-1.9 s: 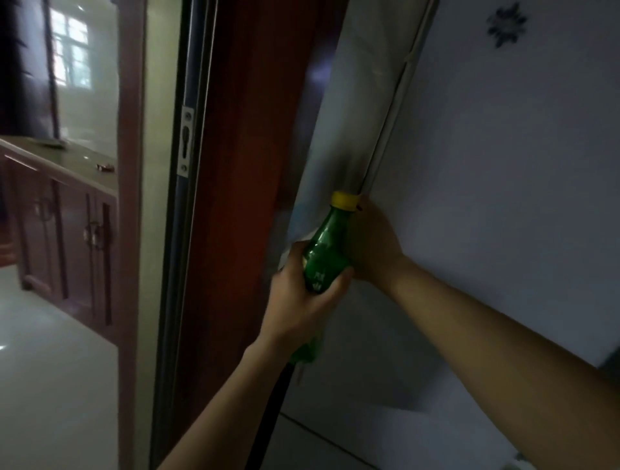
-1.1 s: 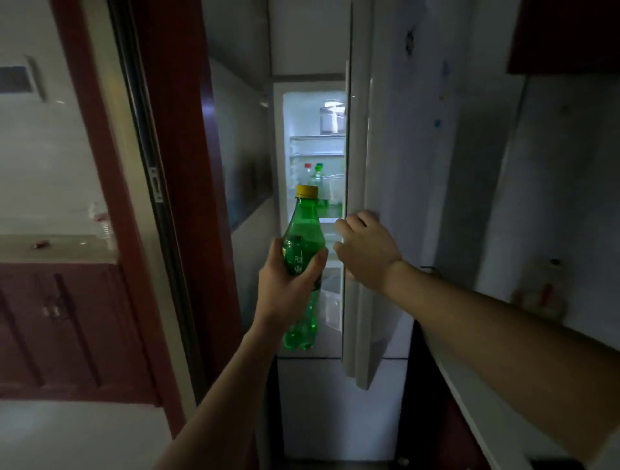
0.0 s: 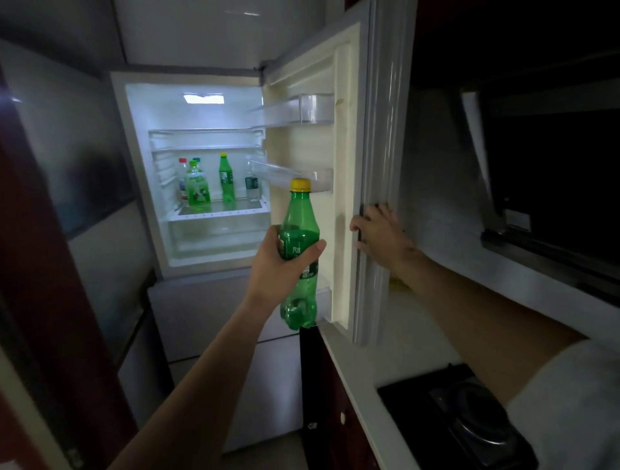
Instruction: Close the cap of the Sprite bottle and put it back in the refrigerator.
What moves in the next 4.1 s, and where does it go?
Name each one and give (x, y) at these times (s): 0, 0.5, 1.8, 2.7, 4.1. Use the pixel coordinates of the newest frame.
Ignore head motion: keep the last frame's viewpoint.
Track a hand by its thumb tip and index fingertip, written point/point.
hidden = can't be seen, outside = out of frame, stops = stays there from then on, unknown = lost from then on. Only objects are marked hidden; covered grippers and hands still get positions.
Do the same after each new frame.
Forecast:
green Sprite bottle with yellow cap: (299, 254) (310, 244) (237, 203) (268, 213) (268, 219)
white upper refrigerator door: (329, 184) (342, 189) (325, 188) stops
left hand: (322, 243)/(301, 235) (328, 236)/(306, 231) (249, 203)/(238, 195) (286, 213)/(284, 199) (307, 220)/(301, 200)
right hand: (355, 242)/(355, 227) (383, 242)/(389, 227) (269, 209)/(269, 211) (285, 230)/(293, 219) (321, 234)/(319, 226)

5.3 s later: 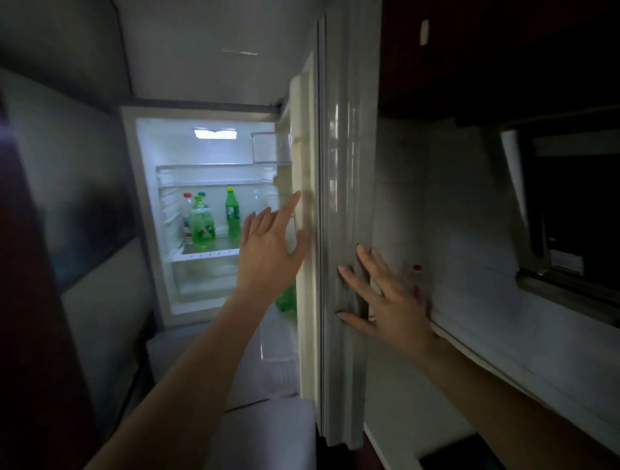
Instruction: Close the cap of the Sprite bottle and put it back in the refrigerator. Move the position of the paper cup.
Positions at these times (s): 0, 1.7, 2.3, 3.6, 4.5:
white upper refrigerator door: (325, 233) (213, 206) (218, 199) (218, 238) hidden
left hand: (303, 232)/(294, 194) (159, 208)/(104, 163) (167, 201)/(120, 166) (248, 295)/(246, 295) outside

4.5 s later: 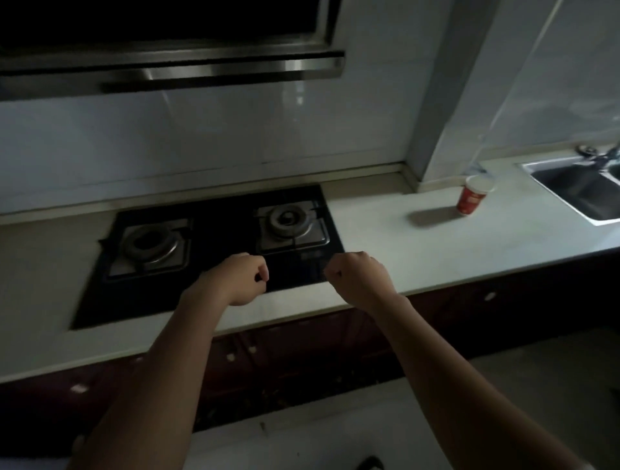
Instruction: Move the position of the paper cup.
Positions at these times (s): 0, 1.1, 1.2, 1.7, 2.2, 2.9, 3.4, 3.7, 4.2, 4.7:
red paper cup: (473, 195) (473, 195) (473, 195) (473, 195) (473, 195) (475, 191) (482, 185) (507, 171) (571, 167) (610, 170)
left hand: (267, 281)/(269, 280) (487, 209)/(480, 205) (494, 209)/(484, 204) (504, 206)/(490, 202) (478, 205)/(456, 192) (470, 206)/(452, 193) (480, 199)/(470, 179) (502, 194)/(497, 163) (562, 186)/(563, 156) (616, 189)/(611, 160)
right hand: (331, 268)/(333, 277) (521, 216)/(524, 215) (532, 216)/(534, 215) (538, 201)/(534, 199) (507, 204)/(507, 193) (483, 197)/(477, 180) (488, 185)/(483, 176) (512, 173)/(510, 164) (573, 168)/(577, 158) outside/(616, 158)

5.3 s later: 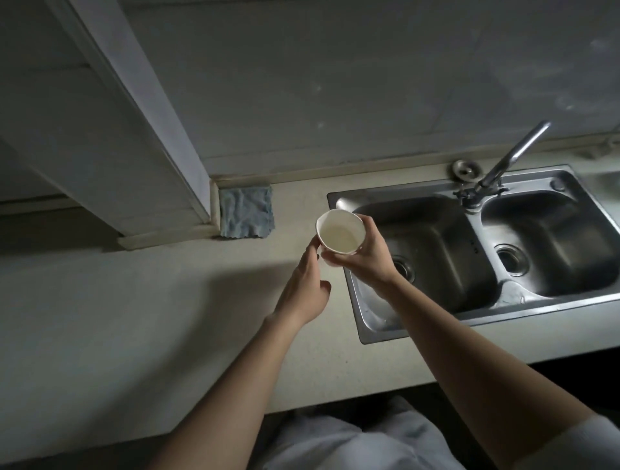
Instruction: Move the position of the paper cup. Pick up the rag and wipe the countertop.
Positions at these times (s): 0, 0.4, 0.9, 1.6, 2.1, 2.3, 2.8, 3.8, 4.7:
red paper cup: (339, 237) (330, 211) (320, 199) stops
left hand: (321, 283)/(319, 235) (320, 248)/(313, 209) (312, 232)/(304, 196) (312, 230)/(304, 193) (305, 233)/(301, 211) (305, 243)/(302, 223) (275, 280)/(273, 267) (228, 249)/(232, 241) (229, 239)/(229, 226)
right hand: (322, 255)/(348, 220) (319, 223)/(337, 191) (312, 208)/(328, 178) (309, 203)/(327, 178) (319, 215)/(337, 193) (330, 225)/(348, 203) (313, 267)/(316, 248) (267, 246)/(272, 235) (261, 212)/(267, 217)

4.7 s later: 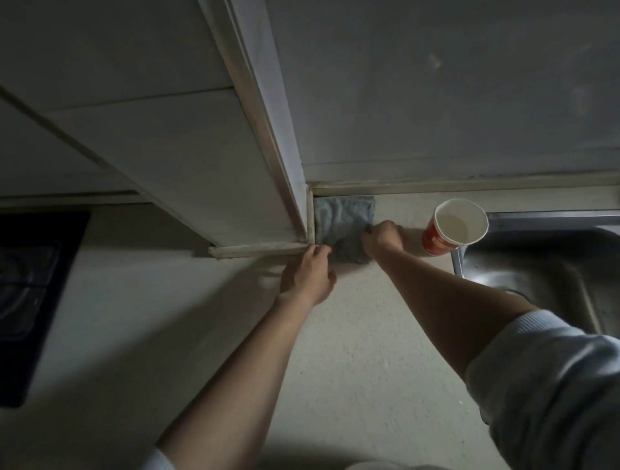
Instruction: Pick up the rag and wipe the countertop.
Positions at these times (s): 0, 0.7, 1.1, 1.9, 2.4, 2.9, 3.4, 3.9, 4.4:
gray-blue rag: (344, 228) (361, 296) (357, 370) outside (80, 468) (91, 352) (108, 333) (112, 327) (144, 298)
left hand: (331, 269)/(329, 250) (327, 271)/(318, 262) (328, 325)/(338, 317) outside (64, 441)/(61, 430) (63, 343)/(54, 323) (91, 348)/(106, 314) (108, 351)/(111, 312) (140, 319)/(134, 285)
right hand: (364, 232)/(368, 238) (370, 280)/(379, 280) (383, 376)/(391, 380) outside (106, 460)/(98, 459) (101, 344)/(117, 315) (107, 358)/(110, 324) (103, 356)/(111, 323) (133, 324)/(143, 291)

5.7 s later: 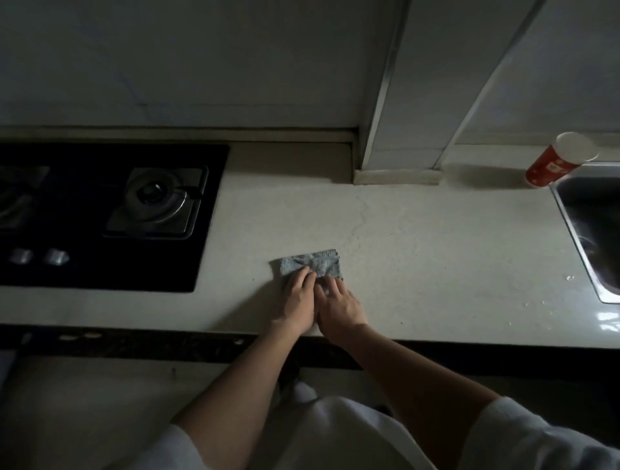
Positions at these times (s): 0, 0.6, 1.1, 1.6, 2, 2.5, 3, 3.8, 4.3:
gray-blue rag: (311, 274) (337, 248) (336, 205) (350, 199) (354, 222) (373, 273) (391, 305) (374, 280) (356, 238)
left hand: (311, 294)/(311, 269) (339, 258)/(337, 237) (339, 212)/(336, 197) (356, 209)/(353, 191) (355, 235)/(356, 217) (379, 288)/(373, 265) (391, 325)/(392, 294) (377, 292)/(372, 269) (360, 246)/(354, 230)
right hand: (315, 310)/(314, 279) (341, 283)/(341, 249) (339, 234)/(340, 202) (357, 222)/(356, 192) (357, 247)/(357, 222) (386, 302)/(380, 272) (401, 342)/(397, 307) (386, 314)/(378, 282) (370, 265)/(361, 240)

